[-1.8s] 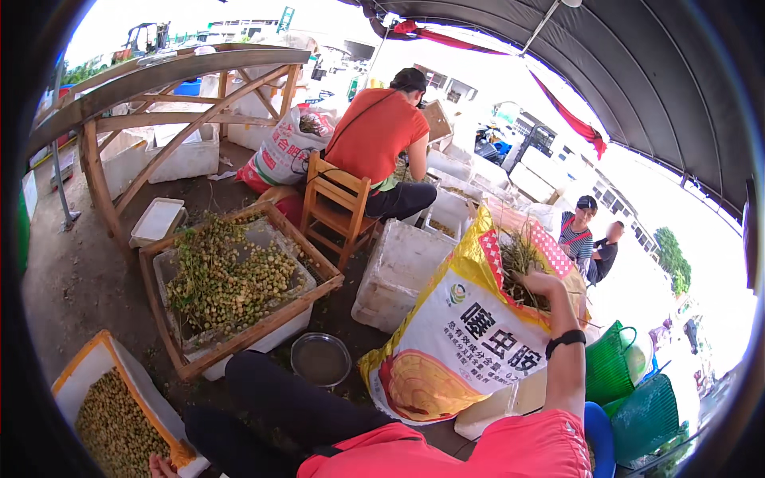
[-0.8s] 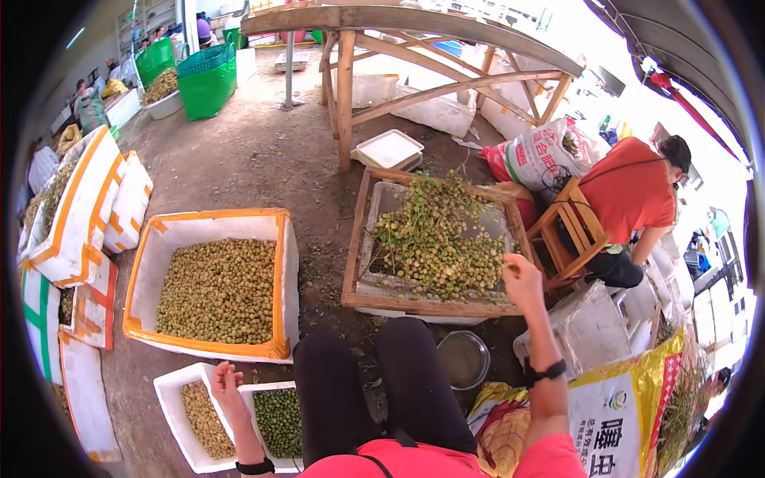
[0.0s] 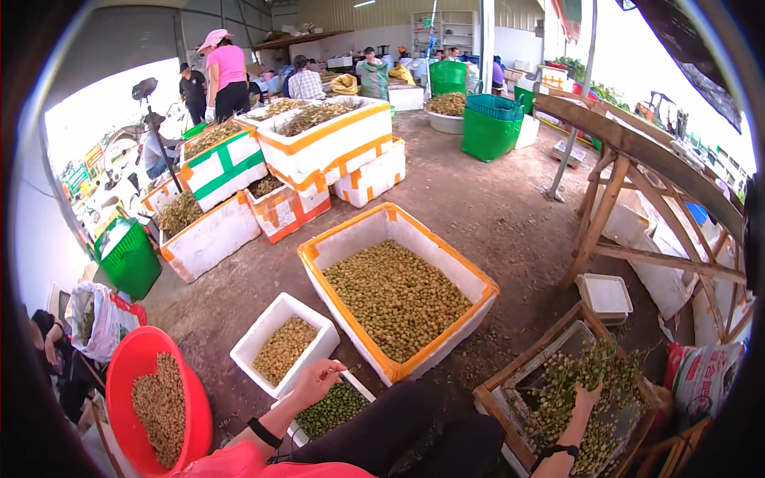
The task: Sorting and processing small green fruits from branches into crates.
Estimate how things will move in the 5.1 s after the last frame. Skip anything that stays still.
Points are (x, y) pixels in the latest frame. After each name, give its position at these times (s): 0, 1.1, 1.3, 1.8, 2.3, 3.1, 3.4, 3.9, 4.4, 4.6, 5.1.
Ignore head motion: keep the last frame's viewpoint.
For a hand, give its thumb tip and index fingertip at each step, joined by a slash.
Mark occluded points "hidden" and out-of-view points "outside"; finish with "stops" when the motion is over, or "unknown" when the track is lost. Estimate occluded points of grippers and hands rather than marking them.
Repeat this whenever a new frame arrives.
leafy branch with small green fruits: (588, 378) hidden hidden (578, 375) (466, 410) (454, 435) (451, 429) (440, 432) (430, 432) (421, 429) (423, 426)
left hand: (336, 374)/(342, 370) (342, 380)/(347, 374) (343, 379)/(347, 373) (353, 377)/(359, 371) (422, 383)/(432, 373) (427, 399)/(436, 393) (425, 401)/(432, 397) (402, 397)/(416, 392) (375, 401)/(384, 395) (391, 411)/(401, 401) (399, 407)/(410, 403)
right hand: (577, 389)/(602, 380) (580, 384)/(587, 380) (612, 378)/(617, 369) (623, 367)/(629, 362) (483, 387)/(484, 386) (457, 418)/(457, 417) (455, 415)/(456, 415) (453, 415)/(452, 418) (439, 417)/(439, 415) (425, 415)/(425, 412) (422, 414)/(426, 415)

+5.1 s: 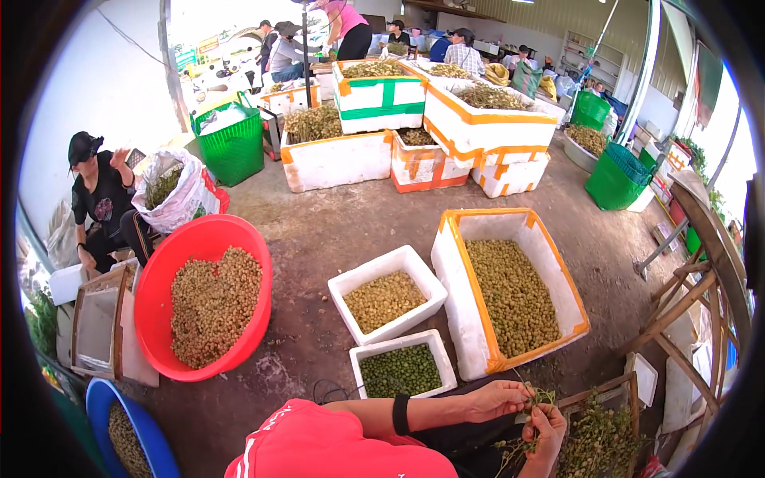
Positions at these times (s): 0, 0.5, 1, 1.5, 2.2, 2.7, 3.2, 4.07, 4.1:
leafy branch with small green fruits: (533, 418) (527, 422) (527, 427) (524, 434) (527, 437) (530, 432) (523, 436) (516, 434) (515, 434)
left hand: (525, 396)/(531, 395) (501, 369)/(506, 376) (519, 387)/(526, 389) (525, 404)/(528, 412) (517, 391)/(523, 394) (510, 387)/(517, 387) (522, 399)/(526, 401) (515, 401)/(527, 401) (515, 402)/(527, 401)
right hand: (539, 408)/(538, 410) (531, 412)/(530, 411) (531, 419)/(530, 421) (531, 428)/(529, 428) (535, 430)/(533, 432) (533, 428)/(529, 428) (524, 430)/(521, 429) (520, 426)/(519, 425) (519, 426)/(518, 425)

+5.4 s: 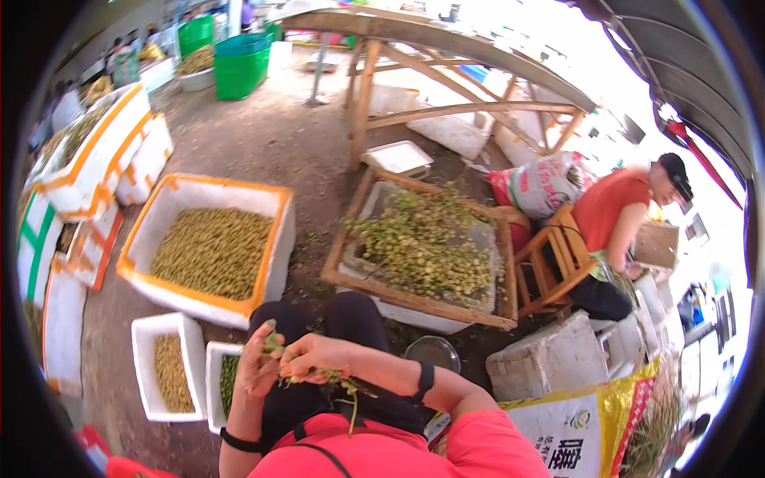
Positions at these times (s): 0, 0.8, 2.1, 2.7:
leafy branch with small green fruits: (305, 368) (316, 363) (322, 346) (311, 268)
left hand: (259, 340)/(270, 327) (264, 355)/(263, 341) (257, 343)/(262, 338) (258, 305)/(262, 297)
right hand: (287, 371)/(286, 373) (309, 360)/(308, 363) (317, 338)/(318, 341) (325, 276)/(322, 285)

